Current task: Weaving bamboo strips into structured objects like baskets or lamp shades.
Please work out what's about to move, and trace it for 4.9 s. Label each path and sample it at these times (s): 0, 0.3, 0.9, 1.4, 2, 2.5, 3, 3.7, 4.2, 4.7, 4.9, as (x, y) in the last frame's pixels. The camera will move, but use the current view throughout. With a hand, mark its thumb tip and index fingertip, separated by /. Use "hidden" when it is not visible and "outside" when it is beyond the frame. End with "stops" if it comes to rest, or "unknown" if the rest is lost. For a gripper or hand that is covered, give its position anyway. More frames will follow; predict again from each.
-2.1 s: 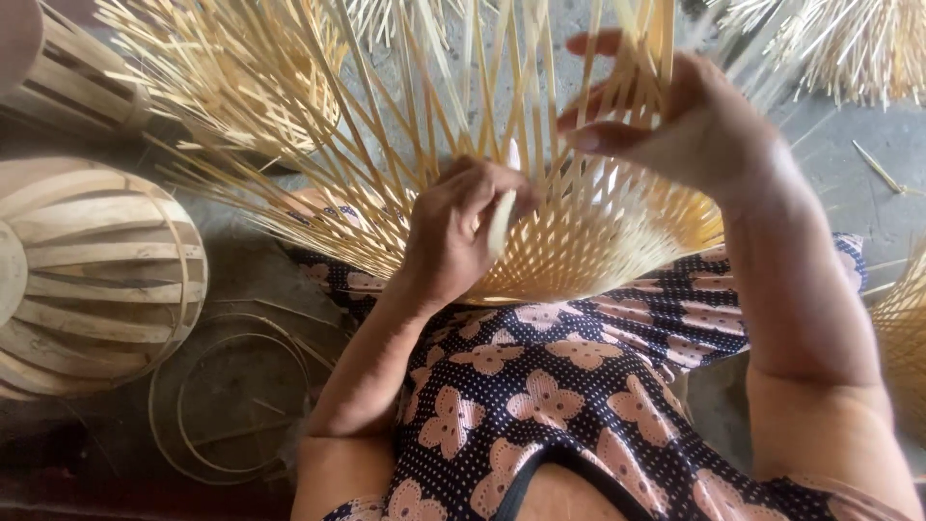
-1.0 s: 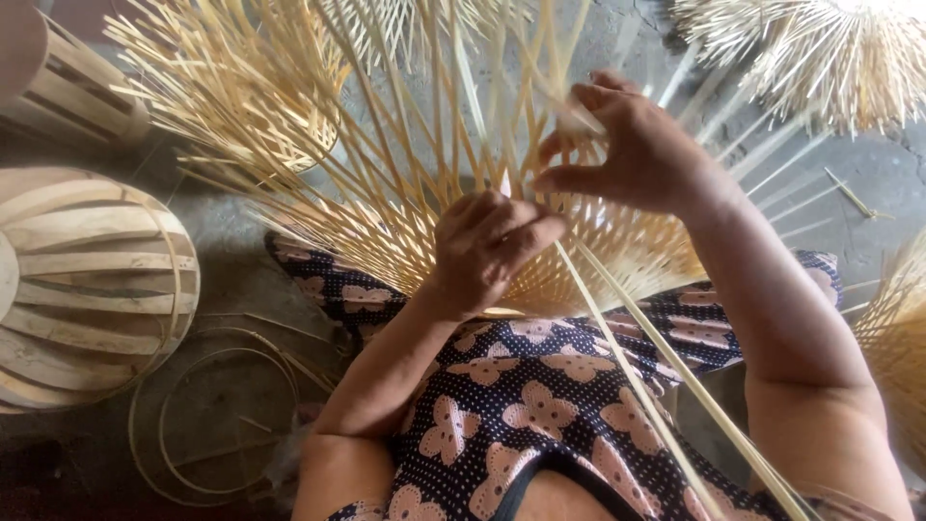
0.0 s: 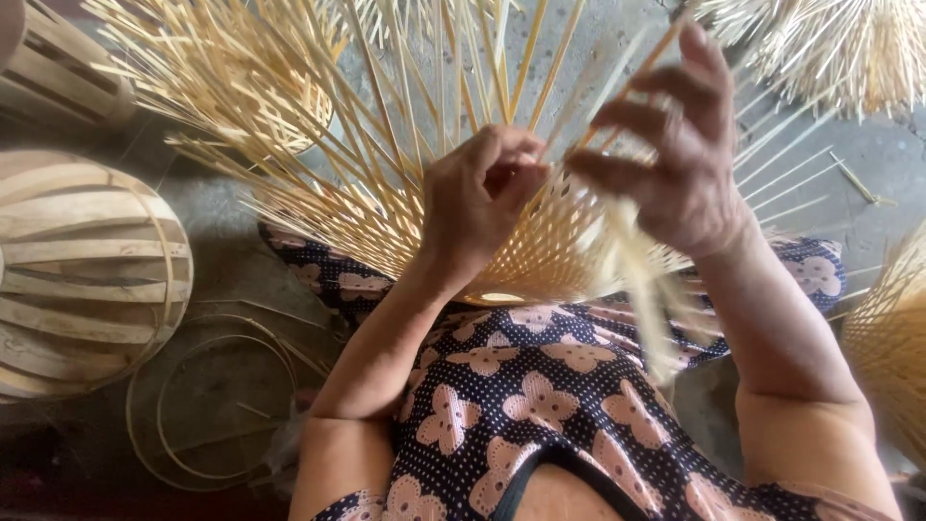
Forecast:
left hand: (541, 162)/(537, 156) (550, 182)/(550, 173) (521, 190)/(519, 164) (525, 162)/(513, 108) (529, 189)/(522, 191) (521, 163)/(512, 160) (502, 149)/(493, 103) (542, 193)/(538, 157) (548, 191)/(540, 186) (544, 179)/(531, 180) (544, 186)/(532, 186)
right hand: (562, 151)/(564, 154) (580, 136)/(592, 130) (585, 118)/(585, 113) (565, 135)/(579, 133) (575, 119)/(578, 110) (550, 127)/(547, 137) (523, 144)/(538, 139) (609, 174)/(613, 176) (610, 136)/(608, 134) (591, 131)/(581, 93) (559, 145)/(558, 107)

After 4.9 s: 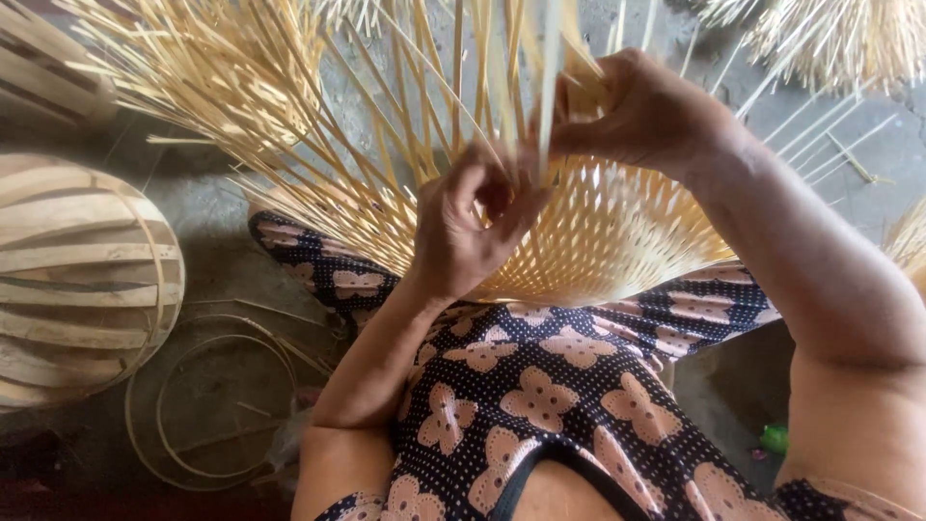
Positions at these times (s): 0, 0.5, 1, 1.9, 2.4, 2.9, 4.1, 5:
partly woven bamboo basket with long loose strip ends: (535, 217) (530, 216) (527, 217) (518, 223) (514, 225) (524, 220) (511, 225) (521, 226)
left hand: (536, 186)/(523, 185) (548, 198)/(534, 182) (533, 190)/(514, 187) (521, 183)/(514, 175) (520, 186)/(510, 173) (530, 196)/(525, 204) (550, 167)/(541, 165) (538, 171)/(530, 172)
right hand: (551, 145)/(550, 107) (588, 132)/(589, 114) (563, 158)/(548, 142) (555, 159)/(559, 144) (550, 128)/(574, 56) (548, 149)/(558, 129) (593, 133)/(596, 137) (571, 131)/(578, 120)

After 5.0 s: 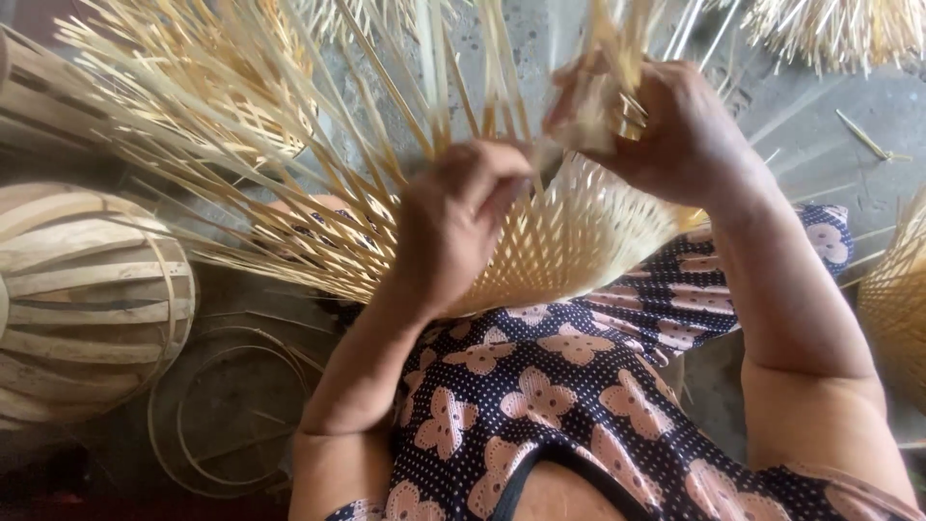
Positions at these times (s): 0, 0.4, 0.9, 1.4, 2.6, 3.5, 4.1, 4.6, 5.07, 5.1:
partly woven bamboo basket with long loose strip ends: (514, 224) (510, 223) (505, 224) (491, 226) (495, 226) (506, 221) (504, 223) (500, 222) (488, 223) (487, 224)
left hand: (528, 166)/(520, 169) (543, 185)/(546, 188) (525, 155)/(519, 133) (487, 166)/(462, 108) (503, 158)/(493, 148) (511, 171)/(512, 168) (518, 180)/(512, 173) (507, 159)/(486, 117) (458, 159)/(413, 107) (466, 165)/(424, 109)
right hand: (562, 122)/(570, 109) (544, 134)/(551, 112) (532, 146)/(533, 130) (550, 133)/(559, 137) (554, 136)/(555, 126) (564, 122)/(574, 99) (559, 118)/(559, 80) (538, 130)/(526, 76) (539, 128)/(538, 88) (543, 128)/(541, 85)

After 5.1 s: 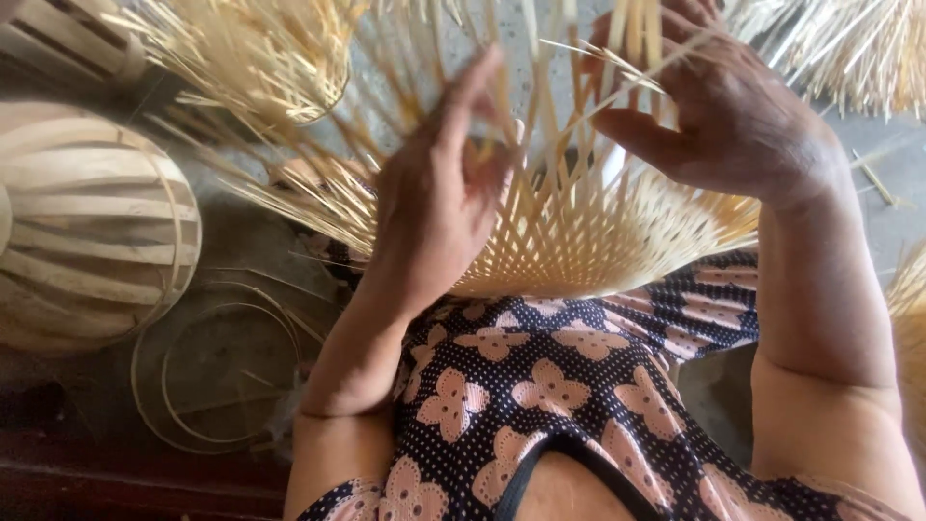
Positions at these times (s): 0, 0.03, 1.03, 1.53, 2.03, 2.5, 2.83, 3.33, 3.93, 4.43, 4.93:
partly woven bamboo basket with long loose strip ends: (528, 210) (526, 211) (541, 204) (534, 213) (537, 211) (540, 209) (545, 209) (562, 203) (545, 212) stops
left hand: (504, 142)/(478, 78) (511, 149)/(486, 82) (570, 173)/(569, 172) (556, 139)/(537, 138) (570, 162)/(558, 152) (578, 173)/(556, 177) (570, 178)/(557, 177) (564, 200)/(553, 199) (562, 172)/(529, 121) (574, 199)/(565, 199) (565, 172)/(553, 159)
right hand: (595, 119)/(595, 80) (598, 119)/(598, 78) (595, 104)/(604, 101) (587, 134)/(599, 122) (608, 97)/(610, 100) (606, 108)/(620, 75) (603, 109)/(615, 94) (711, 92)/(704, 88) (612, 120)/(629, 105) (600, 133)/(622, 109) (602, 161)/(611, 152)

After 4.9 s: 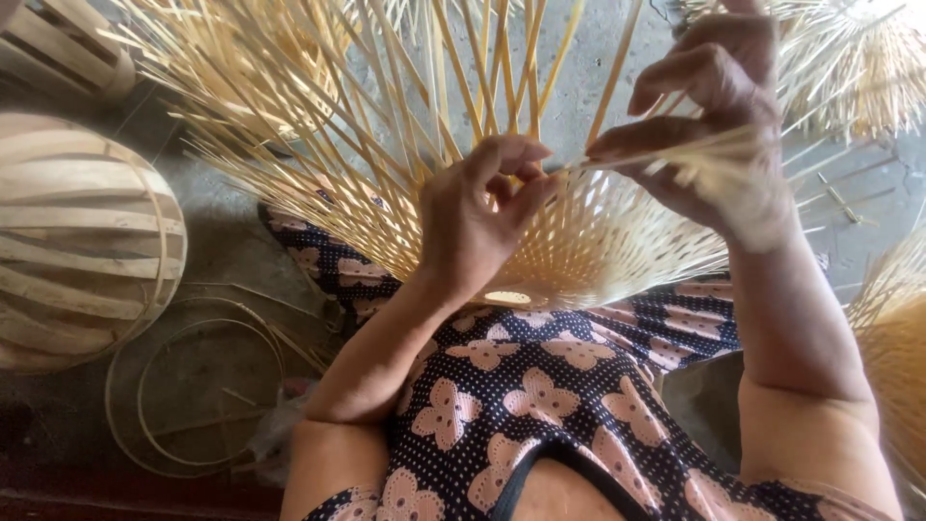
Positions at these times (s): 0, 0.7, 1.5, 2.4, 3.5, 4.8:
left hand: (554, 175)/(542, 163) (559, 155)/(548, 138) (514, 130)/(500, 73) (512, 138)/(507, 62) (544, 230)/(519, 181) (532, 227)/(500, 192)
right hand: (589, 163)/(598, 154) (595, 122)/(612, 95) (573, 132)/(582, 101) (553, 159)/(565, 124) (580, 115)/(576, 72) (562, 112)/(577, 118)

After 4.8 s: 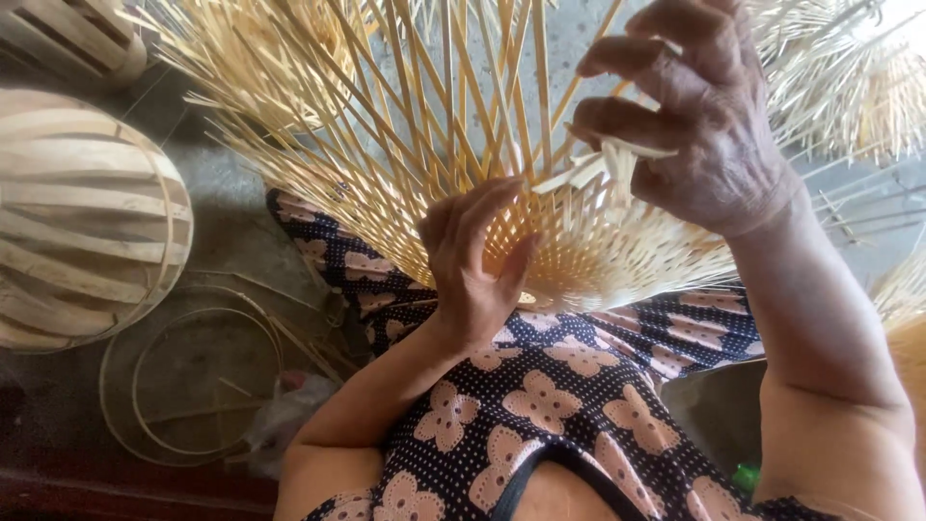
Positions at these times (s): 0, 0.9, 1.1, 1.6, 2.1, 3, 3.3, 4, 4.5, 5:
partly woven bamboo basket with long loose strip ends: (535, 220) (550, 217) (575, 210) (576, 202) (573, 216) (544, 216) (539, 216) stops
left hand: (542, 225)/(513, 187) (542, 158)/(531, 125) (538, 188)/(530, 173) (587, 248)/(574, 217) (575, 230)/(545, 169) (576, 227)/(555, 184) (557, 191)/(541, 151) (563, 169)/(538, 147) (553, 170)/(535, 125) (547, 217)/(528, 187)
right hand: (578, 108)/(593, 115) (633, 92)/(595, 96) (678, 129)/(687, 129) (769, 157)/(776, 165) (661, 131)/(647, 73) (597, 121)/(603, 82) (592, 143)/(599, 109) (592, 137)/(601, 118) (587, 120)/(590, 87) (584, 112)/(589, 34)

